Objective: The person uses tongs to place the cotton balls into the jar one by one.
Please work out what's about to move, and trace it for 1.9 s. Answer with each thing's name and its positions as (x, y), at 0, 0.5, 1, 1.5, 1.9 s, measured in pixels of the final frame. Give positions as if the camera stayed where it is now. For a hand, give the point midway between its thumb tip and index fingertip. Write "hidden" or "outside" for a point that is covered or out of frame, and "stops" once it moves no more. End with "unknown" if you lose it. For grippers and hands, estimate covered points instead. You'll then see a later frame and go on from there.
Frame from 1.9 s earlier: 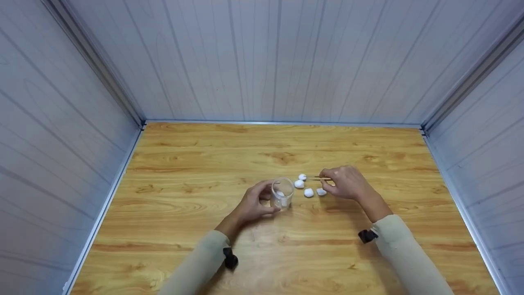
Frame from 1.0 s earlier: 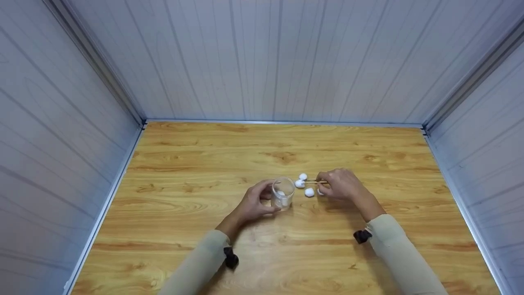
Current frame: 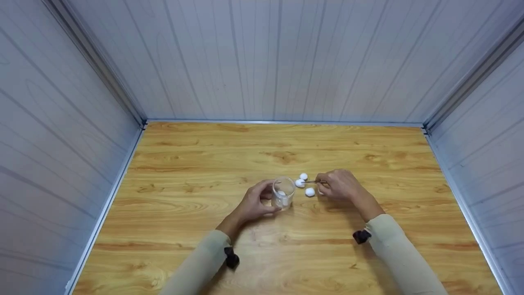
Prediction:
small wooden tongs: (316, 182) (317, 180) (318, 177) (319, 171) (319, 169)
white cotton ball: (300, 184) (301, 182) (302, 178) (302, 172) (302, 169)
right hand: (315, 182) (316, 181) (318, 178) (319, 172) (320, 171)

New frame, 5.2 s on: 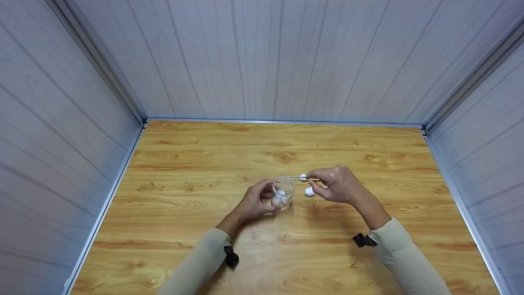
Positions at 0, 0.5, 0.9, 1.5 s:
small wooden tongs: (305, 179) (311, 172) (320, 172) (326, 168)
right hand: (305, 179) (312, 174) (319, 172) (326, 170)

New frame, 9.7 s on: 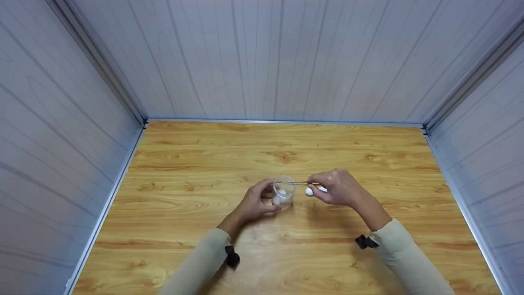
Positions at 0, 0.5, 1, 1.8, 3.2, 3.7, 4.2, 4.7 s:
small wooden tongs: (306, 183) (306, 181) (312, 177) (325, 173) (326, 185) (325, 188) stops
right hand: (306, 184) (306, 182) (312, 178) (323, 174) (324, 185) (323, 188) stops

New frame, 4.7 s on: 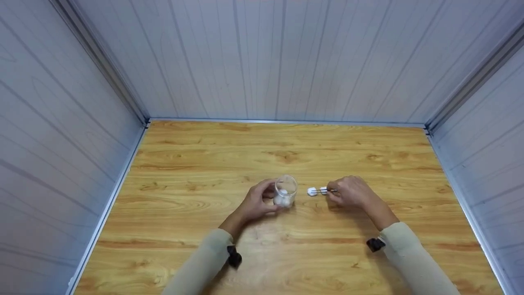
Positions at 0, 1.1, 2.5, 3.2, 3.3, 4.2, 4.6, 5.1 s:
small wooden tongs: (326, 190) (327, 188) (330, 177) (329, 175) (330, 175) (327, 174) (323, 174) (315, 177)
white cotton ball: (312, 192) (313, 190) (313, 176) (312, 174) (312, 174) (309, 171) (305, 173) (296, 175)
right hand: (326, 192) (328, 190) (330, 179) (329, 177) (330, 177) (328, 176) (324, 177) (316, 178)

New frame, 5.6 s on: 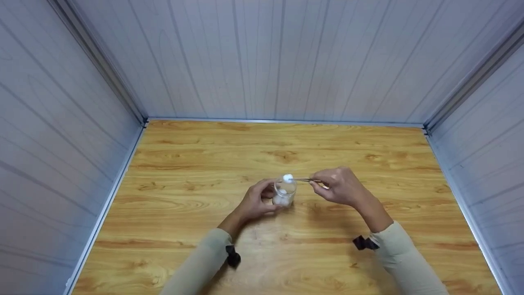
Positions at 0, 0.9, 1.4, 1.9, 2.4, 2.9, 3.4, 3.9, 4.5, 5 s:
small wooden tongs: (307, 179) (306, 183) (307, 182) (311, 179) (320, 178) (331, 177) (340, 180) (345, 181) (347, 180) (340, 181)
white cotton ball: (287, 178) (285, 193) (285, 193) hidden hidden hidden hidden hidden hidden hidden
right hand: (308, 181) (306, 184) (308, 183) (313, 180) (320, 180) (331, 180) (340, 182) (345, 183) (342, 181) (335, 183)

